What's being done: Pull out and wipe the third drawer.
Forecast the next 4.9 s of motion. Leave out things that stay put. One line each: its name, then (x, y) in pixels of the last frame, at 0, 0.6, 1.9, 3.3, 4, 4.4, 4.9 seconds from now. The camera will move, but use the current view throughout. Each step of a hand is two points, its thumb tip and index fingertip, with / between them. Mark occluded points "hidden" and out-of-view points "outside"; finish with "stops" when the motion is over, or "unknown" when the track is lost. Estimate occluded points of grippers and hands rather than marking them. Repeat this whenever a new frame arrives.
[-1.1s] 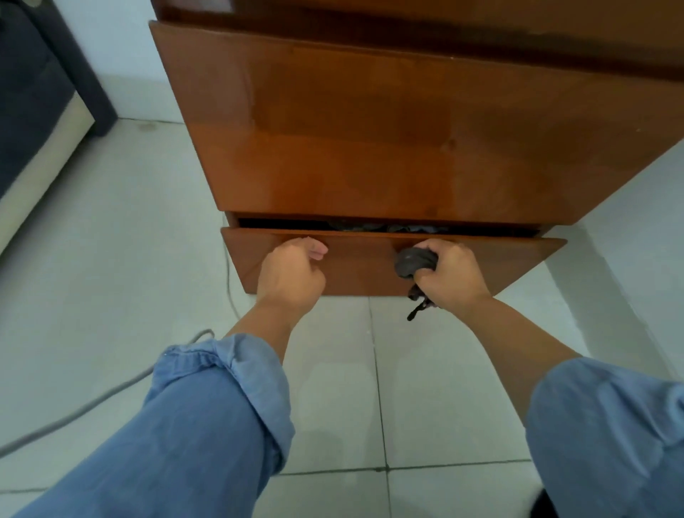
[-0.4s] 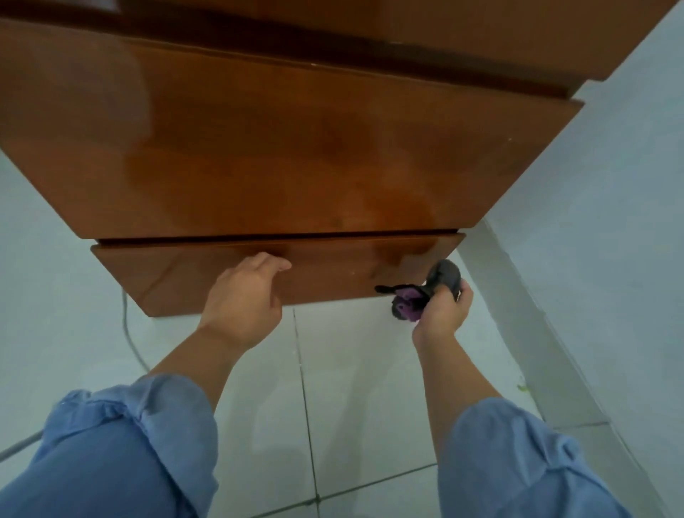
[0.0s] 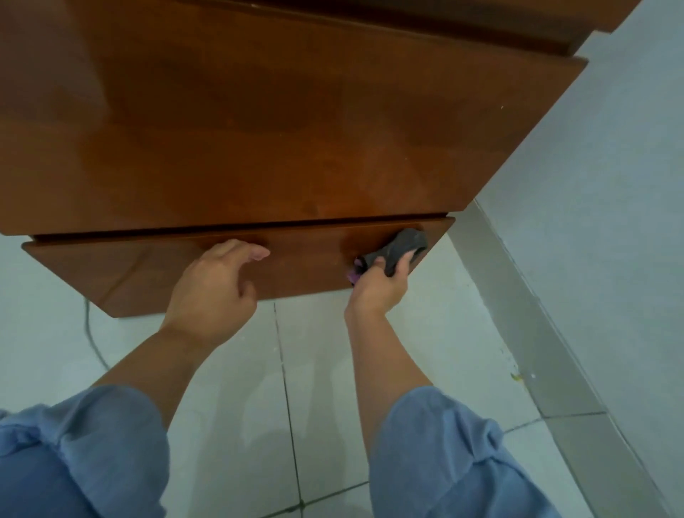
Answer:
dark gray and purple cloth: (392, 252) (368, 302) (247, 287) (185, 298) (148, 325) (108, 279) (134, 315)
left hand: (241, 279)/(267, 248) (256, 287)/(282, 256) (72, 310)/(84, 257) (48, 278)/(44, 245) outside/(36, 254) outside/(33, 253) (94, 316)/(118, 328)
right hand: (381, 262)/(411, 252) (380, 297)/(383, 280) (252, 300)/(267, 268) (196, 299)/(202, 258) (163, 341)/(139, 319) (128, 305)/(92, 267) (164, 330)/(123, 289)

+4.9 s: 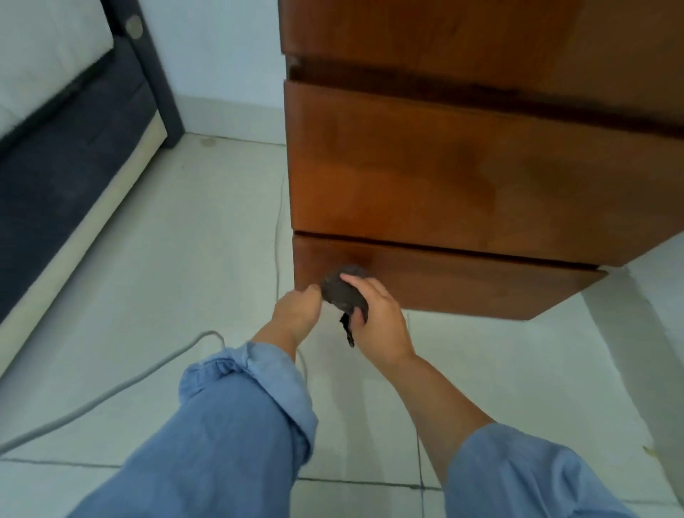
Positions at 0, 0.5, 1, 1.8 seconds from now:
dark gray and purple cloth: (344, 293) (513, 176) hidden outside
left hand: (318, 287)/(321, 300) (541, 68)/(529, 102) unknown
right hand: (360, 308)/(342, 273) (541, 163)/(612, 69) unknown

